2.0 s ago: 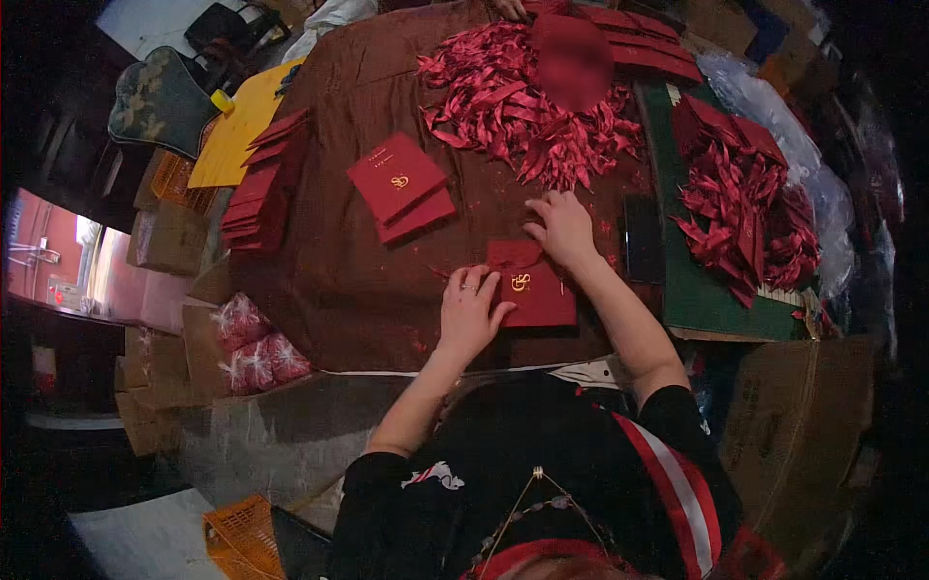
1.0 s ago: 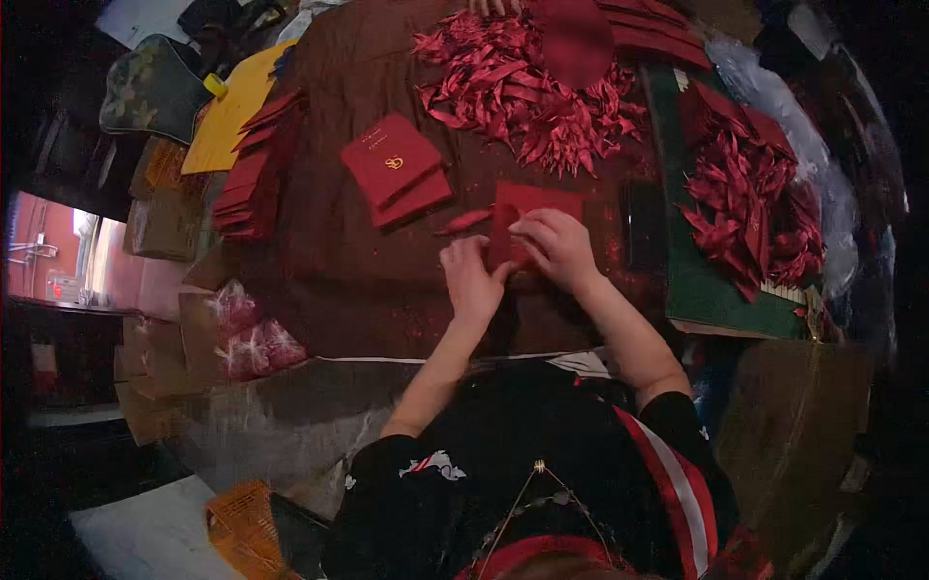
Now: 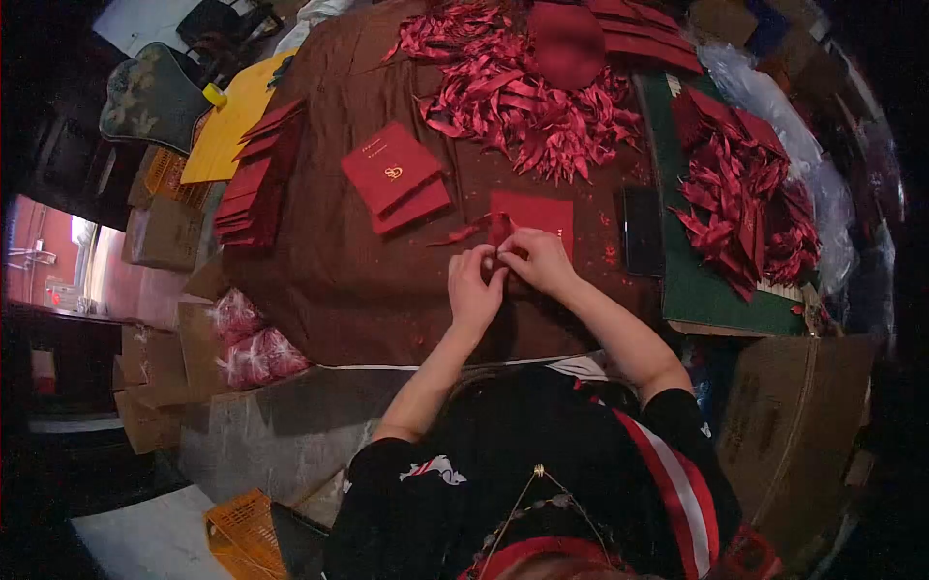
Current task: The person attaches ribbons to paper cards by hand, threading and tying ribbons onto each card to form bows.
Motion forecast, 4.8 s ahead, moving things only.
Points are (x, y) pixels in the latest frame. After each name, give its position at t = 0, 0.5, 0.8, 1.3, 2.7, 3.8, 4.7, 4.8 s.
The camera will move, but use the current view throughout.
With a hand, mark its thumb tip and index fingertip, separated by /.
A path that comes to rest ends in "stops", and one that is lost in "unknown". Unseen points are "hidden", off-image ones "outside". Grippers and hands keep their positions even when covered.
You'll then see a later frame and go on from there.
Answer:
red paper card with gold emblem: (531, 228) (529, 231) (530, 230) (529, 232) (534, 252) (536, 258) (524, 248) (524, 246)
red satin ribbon: (495, 254) (492, 255) (491, 255) (489, 255) (445, 258) hidden (438, 293) (439, 292)
red satin ribbon: hidden hidden hidden hidden (523, 165) (527, 191) (497, 236) (495, 235)
left hand: (503, 272)/(492, 253) (501, 272)/(490, 253) (499, 274)/(489, 252) (500, 276)/(487, 253) (494, 296)/(509, 271) (495, 230)/(490, 216) (502, 253)/(479, 240) (499, 252)/(481, 238)
right hand: (503, 257)/(507, 249) (499, 256)/(505, 252) (500, 264)/(502, 258) (499, 259)/(494, 246) (528, 166)/(517, 158) (532, 190)/(532, 173) (501, 236)/(503, 226) (501, 238)/(502, 230)

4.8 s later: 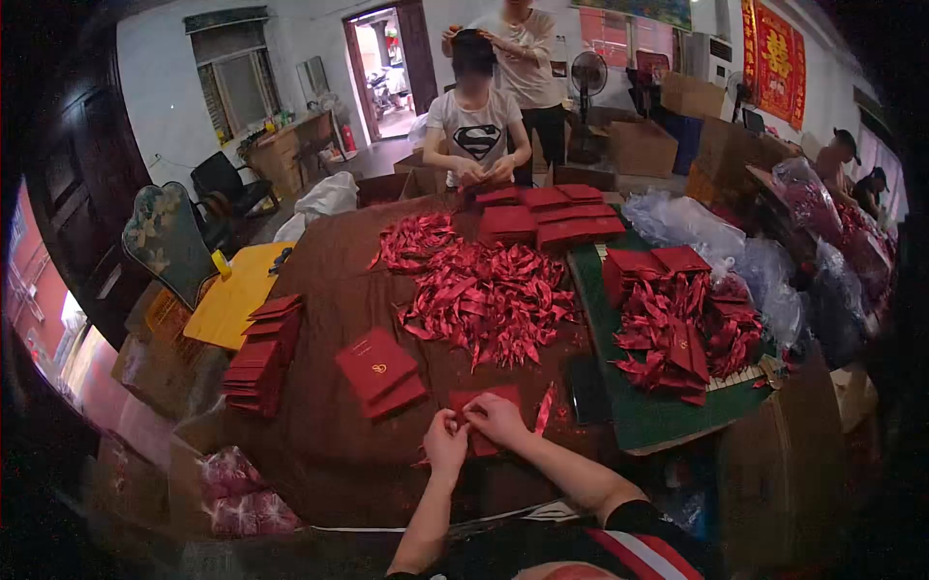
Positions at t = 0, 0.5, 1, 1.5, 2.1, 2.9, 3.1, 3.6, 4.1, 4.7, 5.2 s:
red satin ribbon: (463, 413) (463, 412) (465, 393) (451, 400) (452, 404) (464, 404) (468, 405) (446, 394) (443, 380) (443, 380) (442, 372)
red satin ribbon: (544, 409) (544, 409) (544, 409) (544, 409) (544, 409) (544, 409) (544, 409) (544, 409) (544, 409) (504, 396) (489, 382)
left hand: (468, 426)/(452, 417) (466, 429)/(453, 417) (465, 427)/(450, 412) (466, 428)/(452, 410) (465, 433)/(455, 411) (463, 431)/(455, 407) (455, 440)/(460, 408) (459, 419)/(461, 416) (455, 431)/(435, 412) (466, 438)/(450, 423) (466, 436)/(445, 426)
right hand: (468, 415)/(469, 409) (469, 420)/(471, 414) (480, 402)/(482, 395) (469, 410)/(470, 404) (465, 415)/(464, 410) (465, 411)/(463, 401) (467, 413)/(466, 403) (480, 427)/(474, 407) (489, 411)/(486, 392) (542, 399)/(545, 392) (502, 377)/(492, 367)

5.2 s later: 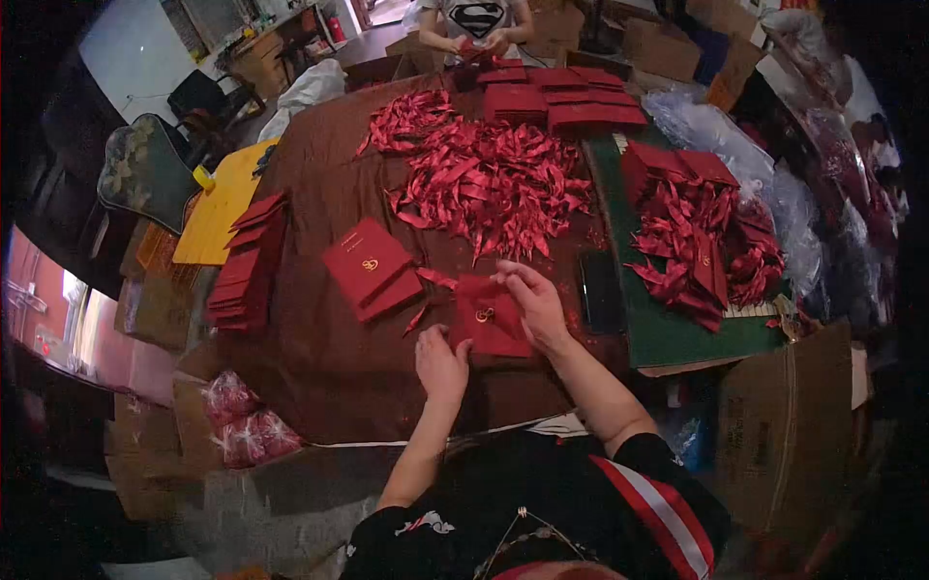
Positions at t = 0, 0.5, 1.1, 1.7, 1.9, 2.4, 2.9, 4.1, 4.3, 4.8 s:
red paper card with gold emblem: (493, 318) (496, 312) (511, 307) (508, 314) (505, 315) (500, 316) (492, 318) stops
red satin ribbon: (493, 283) (479, 304) (485, 310) (475, 303) (476, 308) (468, 330) (463, 339) (461, 335) (464, 335) (428, 341)
left hand: (468, 341)/(443, 330) (477, 352)/(453, 327) (471, 341)/(462, 324) (468, 343)/(461, 323) (470, 343)/(460, 328) (468, 344)/(462, 334) (464, 347)/(453, 337) (454, 343)/(455, 330) (457, 343)/(458, 332) (394, 345)/(393, 343)
right hand: (509, 277)/(498, 264) (481, 327)/(476, 319) (486, 324)/(482, 307) (481, 329)/(475, 313) (480, 335)/(470, 320) (477, 330)/(472, 316) (471, 332)/(476, 321) (473, 335)/(481, 307) (473, 337)/(485, 305) (489, 376)/(479, 315)

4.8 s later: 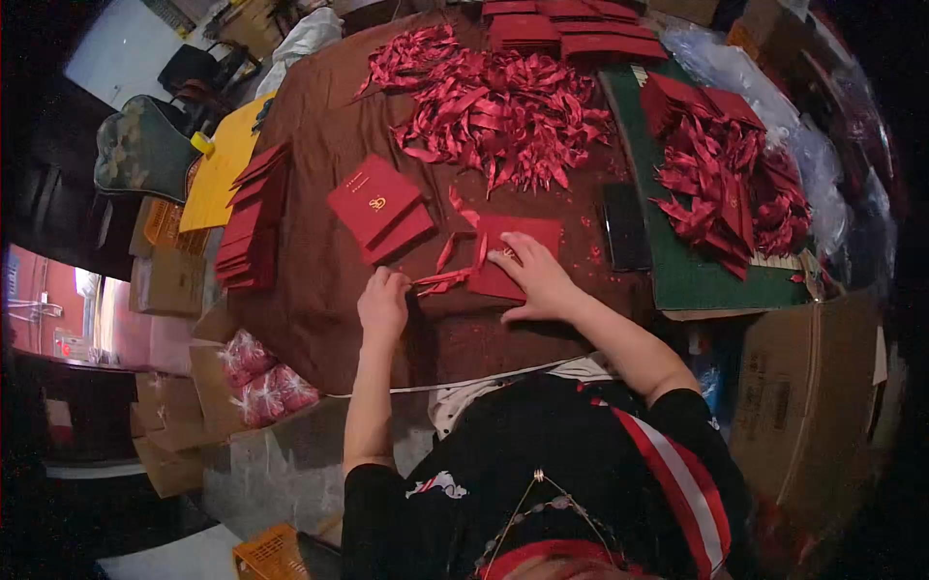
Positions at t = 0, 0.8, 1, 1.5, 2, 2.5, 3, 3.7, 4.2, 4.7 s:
red paper card with gold emblem: (514, 258) (744, 197) (726, 192) stops
red paper card with gold emblem: (373, 197) (373, 197) (373, 197) (375, 200) (480, 277) (490, 265) (488, 263) (492, 265) (493, 269) (499, 269)
red satin ribbon: hidden hidden hidden hidden (514, 165) (550, 238) (542, 233) (542, 224) (538, 224) (536, 230)
left hand: (405, 286)/(404, 284) (411, 290)/(403, 275) (408, 286)/(396, 267) (398, 240)/(381, 217) (440, 312)/(456, 296) (469, 277)/(444, 271) (470, 271)/(440, 250) (470, 268)/(446, 254) (473, 270)/(454, 252) (472, 274)/(456, 255)
right hand: (507, 316)/(494, 250) (750, 227)/(752, 213) (736, 241)/(737, 217) (505, 201)/(484, 186) (498, 216)/(497, 210) (485, 263)/(488, 248) (484, 260)/(486, 251) (473, 245)/(478, 238) (472, 258)/(474, 251) (475, 264)/(475, 259)

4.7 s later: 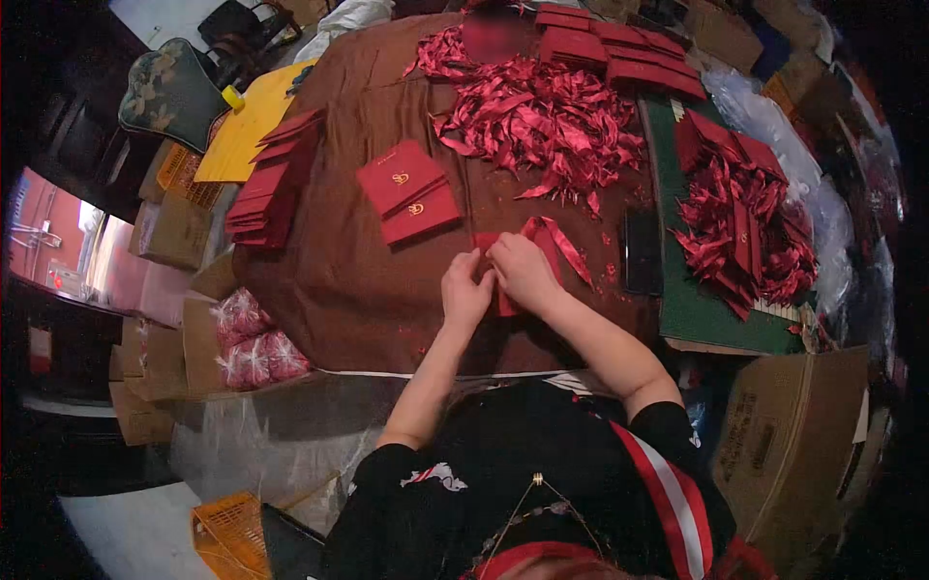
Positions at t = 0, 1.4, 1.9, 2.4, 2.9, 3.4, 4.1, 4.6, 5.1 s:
red paper card with gold emblem: (518, 271) (524, 279) (529, 272) (531, 275) (528, 273) (535, 267) (535, 259) (527, 256) (527, 261)
red satin ribbon: (560, 239) (566, 235) (488, 246) (458, 250) (458, 250) (467, 250) (464, 248) (457, 249) (446, 256)
red satin ribbon: hidden hidden hidden (540, 192) (522, 199) (514, 273) (499, 279) (495, 281) (511, 276)
left hand: (491, 272)/(478, 250) (480, 261)/(484, 252) (433, 239)/(431, 236) (503, 296)/(486, 272) (498, 286)/(482, 269) (502, 305)/(492, 274) (497, 295)/(490, 282) (487, 297)/(491, 277) (482, 280)/(483, 274)
right hand: (496, 262)/(497, 257) (494, 264)/(506, 250) (516, 280)/(528, 266) (548, 236)/(557, 227) (526, 210)/(527, 203) (516, 283)/(518, 275) (504, 289)/(508, 283) (501, 282)/(503, 275) (515, 285)/(519, 252)

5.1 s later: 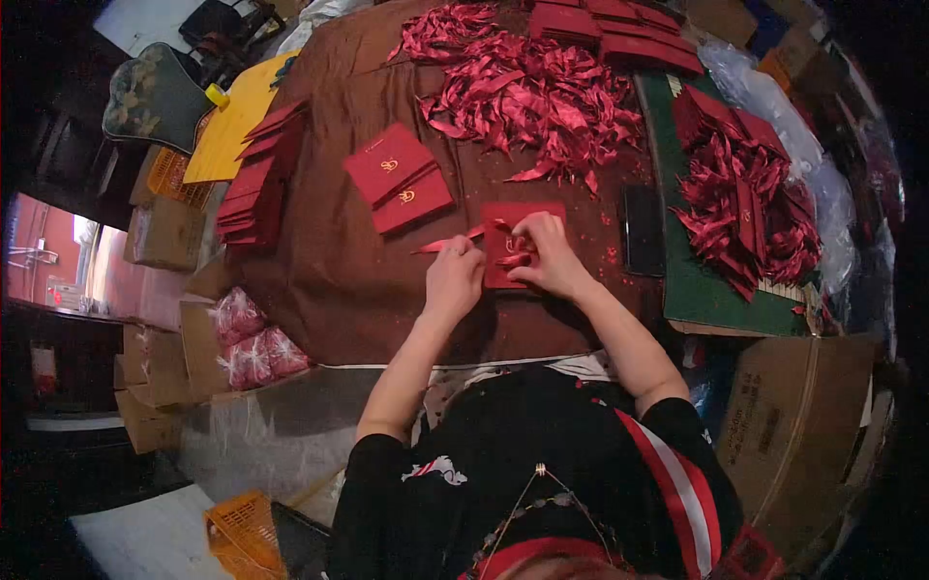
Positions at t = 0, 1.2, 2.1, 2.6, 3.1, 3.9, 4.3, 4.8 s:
red paper card with gold emblem: (524, 245) (523, 278) (515, 263) (513, 262) (515, 263) (516, 265) (517, 269) (523, 263)
red satin ribbon: (508, 261) hidden (420, 270) (427, 267) (430, 265) (442, 234) (447, 239) (454, 246)
red satin ribbon: hidden (569, 183) (566, 206) (563, 205) (557, 202) (545, 206) (547, 203) (492, 234)
left hand: (479, 267)/(479, 260) (472, 251)/(474, 239) (489, 260)/(472, 238) (489, 264)/(473, 232) (492, 266)/(477, 235) (494, 250)/(487, 222) (507, 249)/(507, 221) (483, 241)/(483, 232)
right hand: (513, 270)/(516, 236) (557, 206)/(562, 198) (502, 241)/(508, 235) (496, 243)/(501, 237) (496, 240)/(499, 237) (490, 240)/(494, 237) (492, 237)/(495, 236) (498, 240)/(505, 225)

